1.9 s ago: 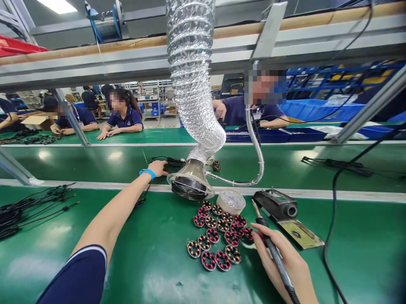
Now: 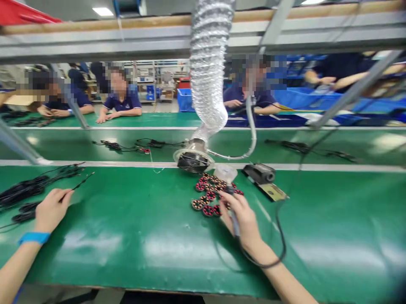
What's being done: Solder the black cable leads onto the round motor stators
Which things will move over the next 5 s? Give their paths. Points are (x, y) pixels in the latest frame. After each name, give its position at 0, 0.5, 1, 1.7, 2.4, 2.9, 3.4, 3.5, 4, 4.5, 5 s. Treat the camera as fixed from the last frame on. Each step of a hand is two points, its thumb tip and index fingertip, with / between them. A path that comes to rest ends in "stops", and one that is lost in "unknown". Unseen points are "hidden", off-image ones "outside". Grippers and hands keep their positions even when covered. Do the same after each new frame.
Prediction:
grey soldering iron: (233, 216) (200, 209) (195, 209) (178, 200) stops
round motor stator: hidden hidden (190, 209) (170, 199) stops
bundled black cable: (30, 208) (99, 206) stops
bundled black cable: (25, 217) (99, 215) stops
thin solder wire: (152, 162) (152, 162) (158, 152) (140, 170) (148, 167) (144, 167) (144, 169) (144, 168) (147, 170) (153, 167) (153, 169)
left hand: (73, 193)/(78, 189) (152, 194)/(151, 199) (163, 173)/(160, 176) (169, 196)/(164, 201) (168, 196)/(168, 196) (165, 191)/(164, 195) (167, 190)/(163, 196) (166, 191)/(162, 195) (171, 201)/(168, 205) (166, 195)/(168, 195) (168, 195)/(168, 199)
right hand: (224, 203)/(220, 193) (197, 209)/(188, 199) (193, 217)/(185, 202) (170, 204)/(168, 190) stops

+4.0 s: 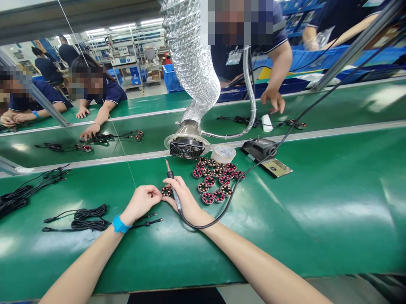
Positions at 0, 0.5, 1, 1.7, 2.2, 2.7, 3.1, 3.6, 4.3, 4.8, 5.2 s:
grey soldering iron: (174, 191) (175, 189) (175, 190) (175, 191) (176, 190) (173, 190) (177, 190) (168, 198) (176, 194) stops
round motor stator: (166, 192) (166, 192) (166, 192) (166, 192) (167, 193) (163, 194) (162, 195) (151, 199) (160, 197) stops
bundled black cable: (91, 212) (91, 212) (91, 212) (91, 212) (91, 212) (92, 214) (99, 212) stops
thin solder wire: (130, 168) (137, 163) (138, 165) (130, 168) (133, 168) (126, 164) (131, 166) (135, 168) (139, 168) (127, 169) (124, 170)
left hand: (164, 196)/(162, 200) (157, 191)/(161, 190) (160, 190)/(161, 194) (161, 189)/(160, 194) (149, 213)/(144, 214) (152, 193)/(152, 195) (158, 194)/(160, 197) (157, 201)/(159, 204) (163, 200)/(158, 206) (160, 199)/(158, 204) (158, 199)/(155, 203)
right hand: (165, 197)/(163, 182) (164, 198)/(163, 182) (164, 198)/(162, 183) (164, 199)/(162, 184) (166, 198)/(164, 183) (162, 199)/(160, 184) (163, 192)/(164, 183) (157, 202)/(152, 192) (165, 192)/(161, 185) (162, 195)/(161, 187) (162, 196)/(160, 189)

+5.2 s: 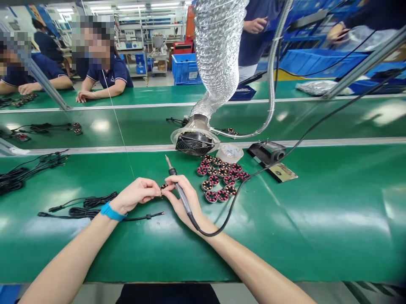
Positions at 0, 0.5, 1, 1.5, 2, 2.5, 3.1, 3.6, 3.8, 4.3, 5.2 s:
grey soldering iron: (180, 189) (194, 186) (195, 192) (192, 193) (195, 192) (193, 193) (195, 192) (190, 191) (176, 188) (171, 189) (196, 193)
left hand: (162, 193)/(158, 197) (156, 186)/(153, 189) (155, 188)/(154, 190) (156, 187)/(155, 191) (156, 187)/(155, 191) (156, 187)/(155, 191) (156, 187)/(155, 191) (156, 186)/(155, 190) (157, 186)/(156, 191) (160, 188)/(158, 194) (157, 189)/(155, 192)
right hand: (166, 190)/(165, 183) (181, 178)/(178, 168) (178, 186)/(172, 185) (174, 188)/(169, 187) (178, 186)/(172, 185) (176, 187)/(170, 186) (178, 186)/(172, 185) (175, 183)/(169, 180) (167, 184)/(160, 174) (164, 187)/(156, 175) (181, 185)/(175, 183)

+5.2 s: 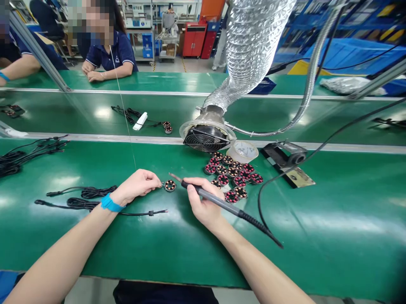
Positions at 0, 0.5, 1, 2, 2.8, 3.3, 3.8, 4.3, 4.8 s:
grey soldering iron: (207, 194) (208, 204) (207, 201) (186, 192) (180, 190) (176, 193) (217, 206) (210, 216) (209, 214)
right hand: (189, 183)/(183, 181) (187, 192)/(180, 193) (186, 190)/(180, 192) (175, 184)/(168, 173) (172, 186)/(165, 172) (170, 189)/(162, 176) (193, 192)/(186, 193) (187, 199)/(179, 200) (186, 198)/(178, 200)

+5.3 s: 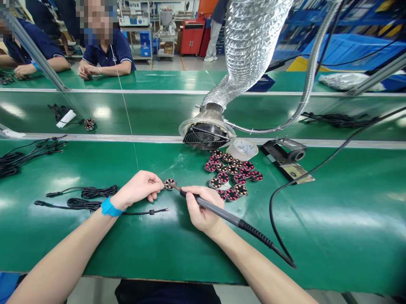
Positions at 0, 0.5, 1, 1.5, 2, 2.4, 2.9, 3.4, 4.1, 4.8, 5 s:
grey soldering iron: (212, 207) (189, 191) (181, 185) (189, 183) stops
round motor stator: (169, 184) (169, 184) (172, 183) (179, 180) stops
thin solder wire: (136, 155) (136, 154) (138, 154) (144, 149) (139, 147) (139, 146) (141, 148) (142, 147) (138, 149) stops
left hand: (164, 188)/(162, 191) (164, 188)/(162, 191) (166, 186)/(163, 189) (168, 183)/(164, 186) (170, 185)/(165, 185) (169, 180)/(166, 185) (169, 183)/(166, 186) (171, 180)/(166, 186) (171, 180)/(165, 185) stops
right hand: (190, 192)/(182, 192) (180, 186)/(173, 172) (173, 189)/(169, 170) (179, 185)/(177, 170) (178, 185)/(179, 167) (177, 186)/(179, 167) (177, 186)/(180, 167) (178, 187)/(179, 168) (175, 189)/(176, 170) (177, 187)/(181, 166) (178, 187)/(178, 167)

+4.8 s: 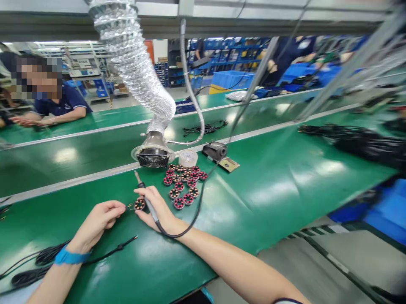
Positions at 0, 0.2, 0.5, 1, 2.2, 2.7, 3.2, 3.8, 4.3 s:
grey soldering iron: (147, 201) (148, 202) (148, 203) (146, 204) (141, 209) (137, 210) (142, 205) (149, 219) (150, 217)
round motor stator: (140, 204) (139, 206) (140, 206) (139, 207) (136, 211) (133, 209) (130, 207) (127, 204) (127, 204)
bundled black cable: (51, 254) (51, 253) (52, 253) (53, 253) (53, 253) (57, 252) (61, 250) outside (54, 265)
thin solder wire: (90, 190) (90, 190) (93, 188) (94, 189) (97, 188) (81, 189) (62, 189) (38, 190) (38, 190)
left hand: (129, 207)/(127, 211) (130, 208)/(128, 213) (129, 207)/(127, 213) (131, 207)/(126, 217) (135, 211)/(131, 220) (131, 208)/(134, 211) (134, 202)/(134, 207) (87, 225)/(85, 201) (53, 260)/(55, 252)
right hand: (139, 212)/(136, 192) (141, 211)/(134, 193) (141, 213)/(134, 193) (140, 214)/(133, 195) (138, 211)/(124, 202) (134, 218)/(123, 202) (137, 210)/(126, 200) (141, 211)/(132, 203) (140, 211)/(134, 203)

